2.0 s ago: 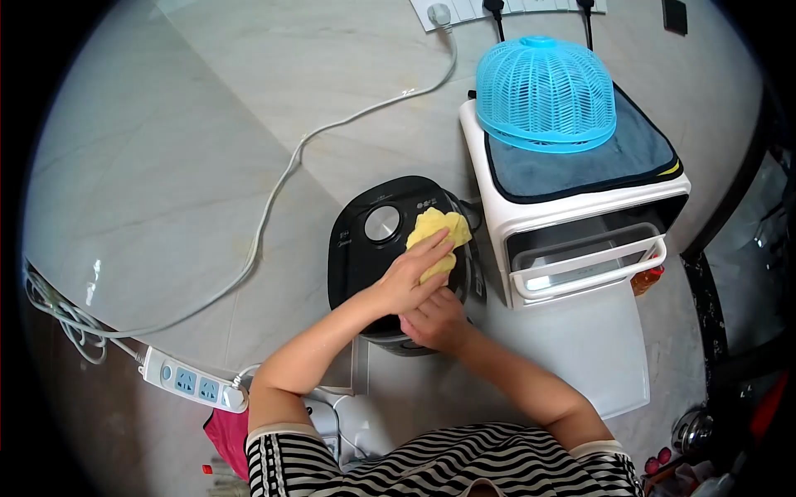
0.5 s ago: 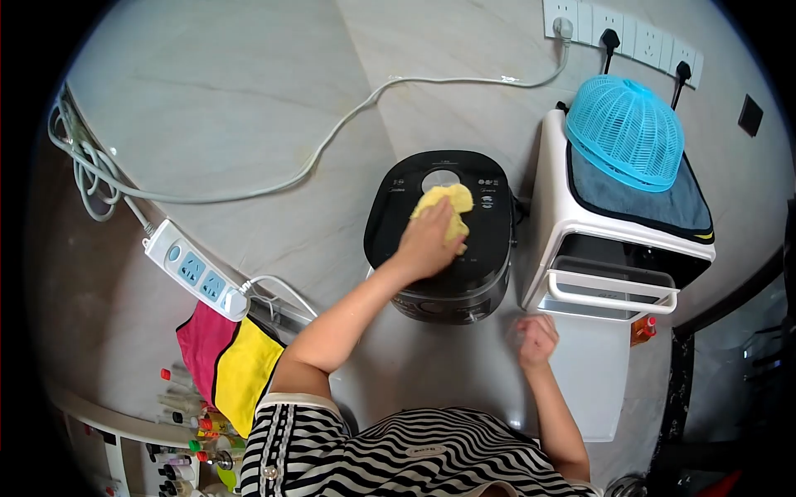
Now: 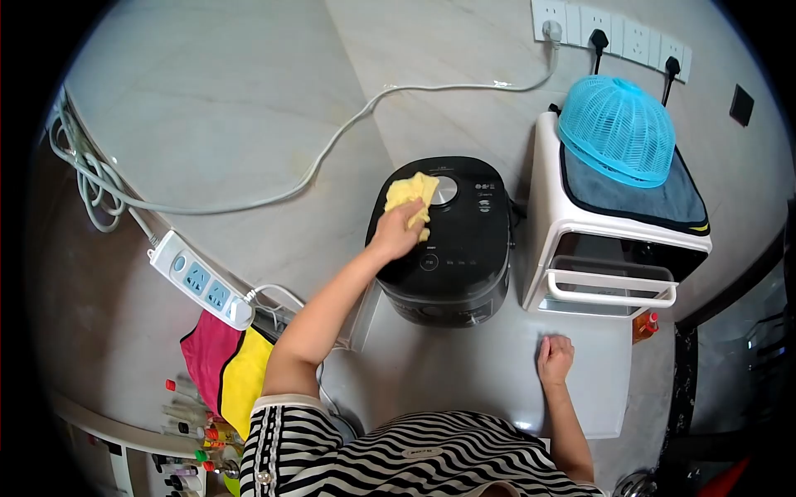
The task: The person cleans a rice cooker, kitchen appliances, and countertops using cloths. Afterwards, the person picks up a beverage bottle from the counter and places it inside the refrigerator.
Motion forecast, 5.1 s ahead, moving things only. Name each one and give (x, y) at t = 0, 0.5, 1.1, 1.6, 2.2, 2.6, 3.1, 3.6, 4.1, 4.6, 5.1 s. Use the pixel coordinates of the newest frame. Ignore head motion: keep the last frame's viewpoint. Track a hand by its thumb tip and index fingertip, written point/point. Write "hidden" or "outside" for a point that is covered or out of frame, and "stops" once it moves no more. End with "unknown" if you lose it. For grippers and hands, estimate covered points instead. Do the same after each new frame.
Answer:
pale yellow cleaning cloth: (412, 196) (397, 185) (403, 236) (474, 229) (409, 200) (457, 213) (463, 208) (402, 189) (478, 155) (507, 252) (397, 235)
left hand: (422, 221)/(423, 202) (396, 189)/(394, 177) (429, 268)/(423, 244) (467, 243)/(466, 218) (404, 202)/(401, 193) (459, 223)/(459, 203) (466, 224)/(455, 211) (403, 170)/(398, 172) (472, 158)/(474, 157) (487, 262)/(502, 258) (381, 241)/(389, 225)

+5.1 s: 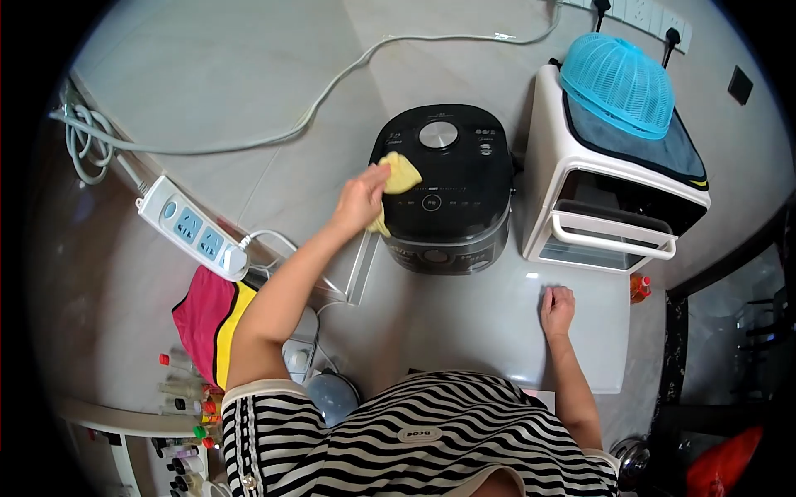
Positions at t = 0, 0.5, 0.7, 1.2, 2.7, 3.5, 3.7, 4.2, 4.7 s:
pale yellow cleaning cloth: (397, 178) (408, 175) (481, 205) (448, 197) (499, 134) (498, 138) (493, 139) (451, 124) (478, 106)
left hand: (381, 184)/(389, 167) (402, 191)/(409, 180) (476, 232)/(487, 219) (440, 232)/(447, 206) (504, 134)/(496, 130) (516, 108)/(500, 105) (507, 117)/(494, 117) (401, 70)/(420, 92) (392, 69)/(412, 83)
right hand: (549, 290)/(550, 294) (549, 289)/(550, 294) (549, 289)/(550, 293) (549, 291)/(550, 296) (551, 285)/(553, 292) (509, 200)/(530, 171) (482, 144)/(512, 102) (467, 141)/(487, 105) (485, 126)/(499, 106)

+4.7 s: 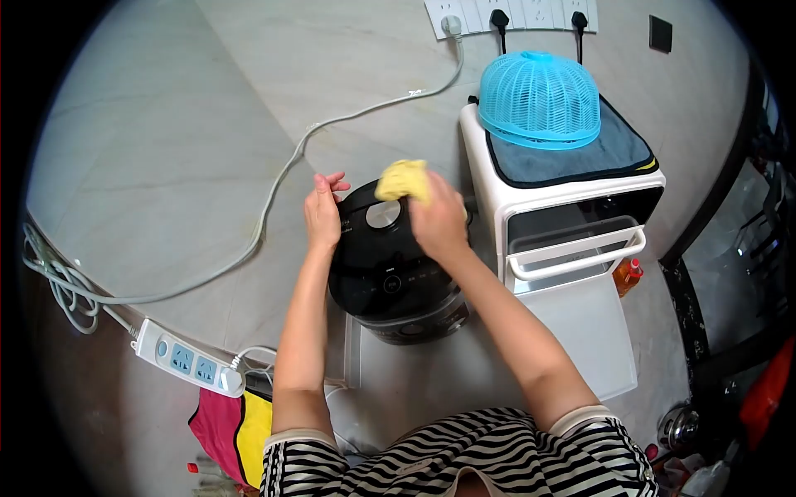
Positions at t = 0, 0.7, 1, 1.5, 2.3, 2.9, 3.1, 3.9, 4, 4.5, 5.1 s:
pale yellow cleaning cloth: (404, 181) (458, 193) (422, 175) (405, 189) (348, 239) (378, 297) (354, 270) (373, 300) (393, 321) (407, 334) (398, 323)
left hand: (315, 173)/(341, 175) (318, 165)/(343, 171) (300, 172)/(325, 161) (335, 185)/(355, 173) (322, 260)/(334, 260) (356, 316)/(361, 314) (324, 291)/(332, 289) (362, 329)/(354, 321) (382, 347)/(376, 338) (385, 356)/(380, 345) (362, 347)/(356, 339)
right hand: (416, 200)/(425, 174) (450, 196)/(456, 197) (395, 199)/(412, 169) (347, 197)/(345, 182) (383, 180)/(393, 156) (404, 170)/(421, 146) (406, 180)/(423, 157) (426, 334)/(440, 287) (411, 339)/(425, 291) (405, 331)/(420, 285) (360, 142)/(366, 110)

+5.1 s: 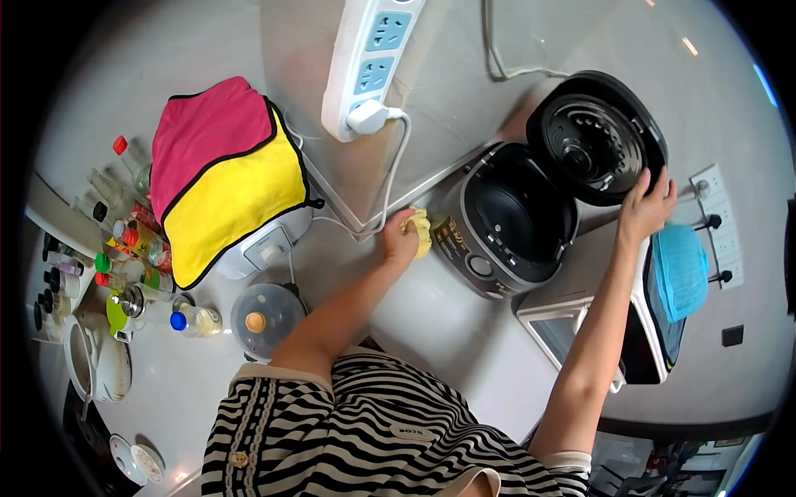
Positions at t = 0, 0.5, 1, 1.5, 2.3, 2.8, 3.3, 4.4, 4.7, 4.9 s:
pale yellow cleaning cloth: (420, 231) (431, 211) (421, 215) (410, 247) (410, 247) (404, 234) (396, 219) (368, 278) (384, 302) (450, 356)
left hand: (411, 223)/(413, 212) (427, 195)/(434, 183) (422, 232)/(421, 225) (436, 200)/(437, 192) (437, 178)/(448, 188) (455, 161)/(455, 171) (404, 249)/(412, 224) (359, 269)/(330, 256) (409, 314)/(371, 291) (464, 363)/(459, 341)
right hand: (645, 170)/(664, 167) (551, 277)/(560, 267) (506, 339)/(510, 331) (491, 339)/(492, 334) stops

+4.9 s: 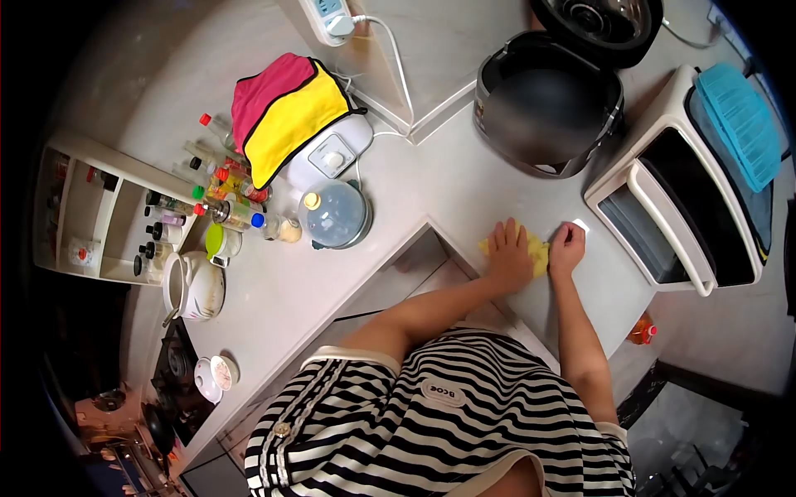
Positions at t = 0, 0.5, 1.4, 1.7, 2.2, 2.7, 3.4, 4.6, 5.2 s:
pale yellow cleaning cloth: (520, 252) (404, 159) (568, 208) (562, 210) (557, 237) (540, 247) (568, 253) (572, 265) (570, 270)
left hand: (528, 252)/(521, 228) (428, 165)/(403, 152) (572, 219)/(570, 195) (532, 149)/(535, 142) (560, 220)/(566, 213) (545, 227)/(543, 224) (533, 18)/(535, 23) (418, 83)/(398, 102) (542, 103)/(547, 93)
right hand: (564, 227)/(565, 225) (605, 291)/(610, 287) (603, 289)/(609, 286) (575, 245)/(583, 237) (581, 227)/(578, 232) (571, 242)/(572, 245) (584, 238)/(591, 226) (564, 235)/(567, 234) (567, 233)/(570, 231)

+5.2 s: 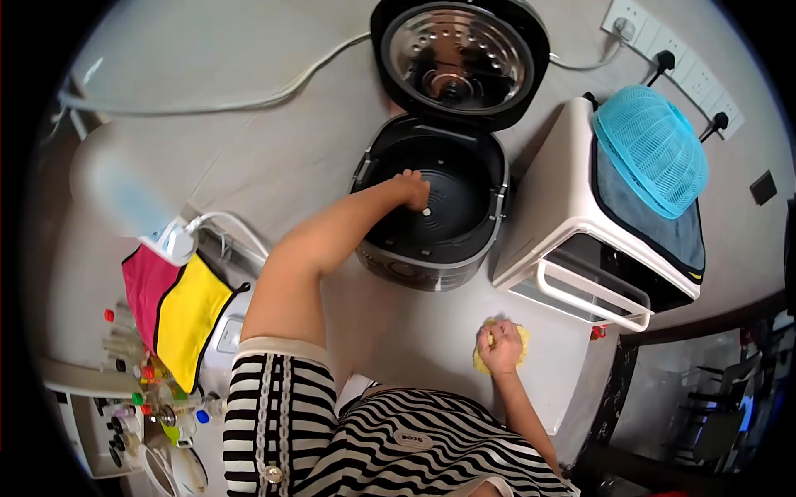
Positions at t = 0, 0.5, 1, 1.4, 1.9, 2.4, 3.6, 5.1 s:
pale yellow cleaning cloth: (501, 344) (500, 350) (499, 349) (500, 349) (504, 346) (431, 349) stops
bright yellow towel with black trim: (190, 316) (190, 316) (190, 316) (190, 316) (190, 316) (190, 316) (401, 317) (434, 200)
pink towel with black trim: (148, 286) (148, 286) (148, 286) (148, 286) (148, 286) (147, 258) (146, 282) (146, 282)
left hand: (421, 202)/(424, 184) (434, 207)/(436, 197) (469, 178)/(464, 173) (446, 352)/(467, 349) (244, 309)/(234, 291) (141, 266)/(143, 267) (391, 299)/(407, 260) (429, 195)/(436, 181)
right hand: (486, 331)/(488, 328) (486, 330)/(492, 324) (489, 329)/(492, 327) (489, 329)/(493, 327) (481, 332)/(484, 329) (251, 329)/(255, 309) (466, 339)/(438, 321) (476, 352)/(486, 339)

